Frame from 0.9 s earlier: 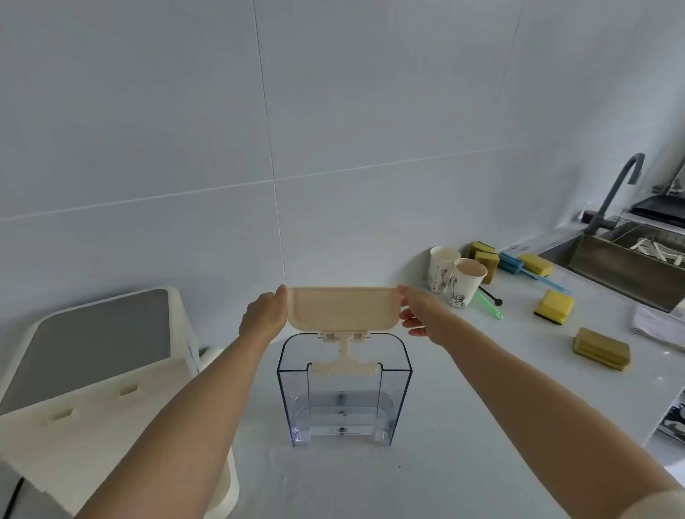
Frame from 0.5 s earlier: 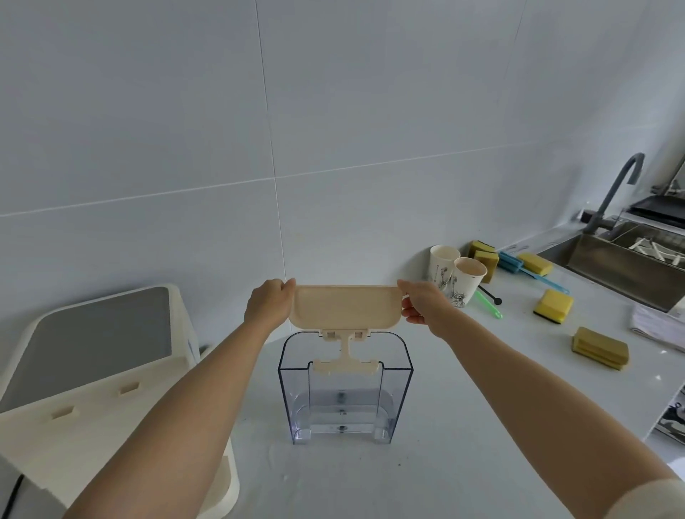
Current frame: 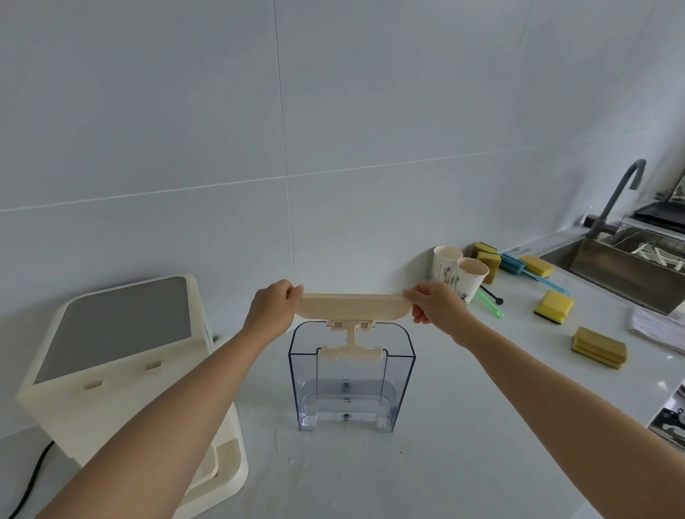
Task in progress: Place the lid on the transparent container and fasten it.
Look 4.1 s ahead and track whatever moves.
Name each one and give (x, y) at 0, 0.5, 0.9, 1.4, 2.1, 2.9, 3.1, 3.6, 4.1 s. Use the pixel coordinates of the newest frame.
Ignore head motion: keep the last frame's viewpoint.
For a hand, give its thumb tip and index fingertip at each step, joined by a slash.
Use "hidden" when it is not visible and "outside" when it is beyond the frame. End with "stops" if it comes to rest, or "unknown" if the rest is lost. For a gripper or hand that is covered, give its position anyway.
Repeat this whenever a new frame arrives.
cream plastic lid: (352, 307) (352, 332) (353, 338) (353, 337) (347, 339) (328, 361) (329, 359) (333, 366) (340, 353)
transparent water container: (349, 383) (349, 383) (349, 383) (349, 387) (351, 390) (328, 434) (331, 435) (333, 452) (344, 410)
left hand: (298, 284)/(292, 303) (296, 322)/(290, 321) (296, 331)/(289, 326) (312, 341)/(295, 354) (312, 336)/(279, 341) (315, 315)/(315, 319) (341, 344)/(315, 315) (359, 386)/(327, 343) (333, 384)/(307, 350)
right hand: (405, 292)/(407, 307) (401, 328)/(401, 328) (397, 340)/(401, 329) (382, 319)/(400, 299) (372, 334)/(387, 345) (342, 342)/(367, 370) (340, 308)/(348, 302) (299, 319)/(297, 323) (345, 314)/(346, 316)

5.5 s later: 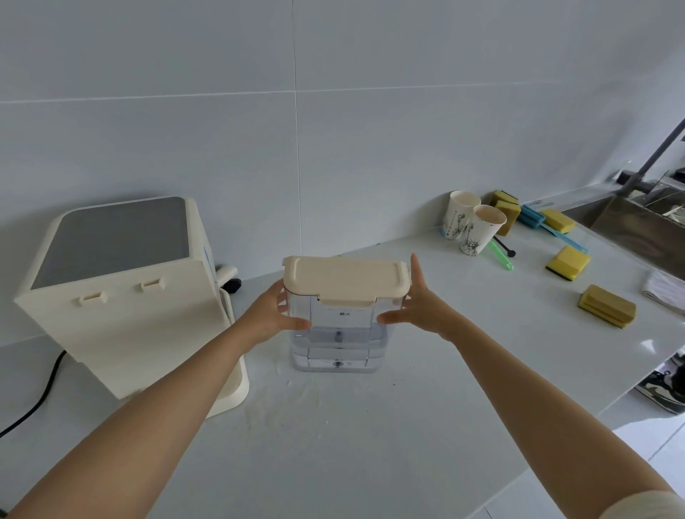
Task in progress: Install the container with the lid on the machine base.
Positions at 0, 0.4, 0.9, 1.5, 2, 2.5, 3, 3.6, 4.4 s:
cream plastic lid: (347, 278) (346, 279) (343, 284) (277, 255) (155, 256) (121, 270) (125, 281) (134, 294) (133, 296)
transparent water container: (341, 333) (340, 332) (337, 339) (284, 328) (177, 339) (144, 352) (145, 357) (151, 363) (151, 367)
left hand: (313, 324)/(297, 281) (318, 331)/(296, 288) (316, 339)/(293, 296) (252, 336)/(232, 295) (137, 354)/(123, 310) (92, 371)/(87, 324) (98, 375)/(89, 333) (110, 379)/(93, 339) (113, 380)/(100, 347)
right hand: (375, 320)/(411, 256) (366, 340)/(386, 294) (363, 347)/(379, 301) (317, 328)/(329, 283) (219, 332)/(222, 285) (180, 347)/(190, 289) (181, 353)/(192, 299) (183, 359)/(197, 302) (184, 363)/(204, 308)

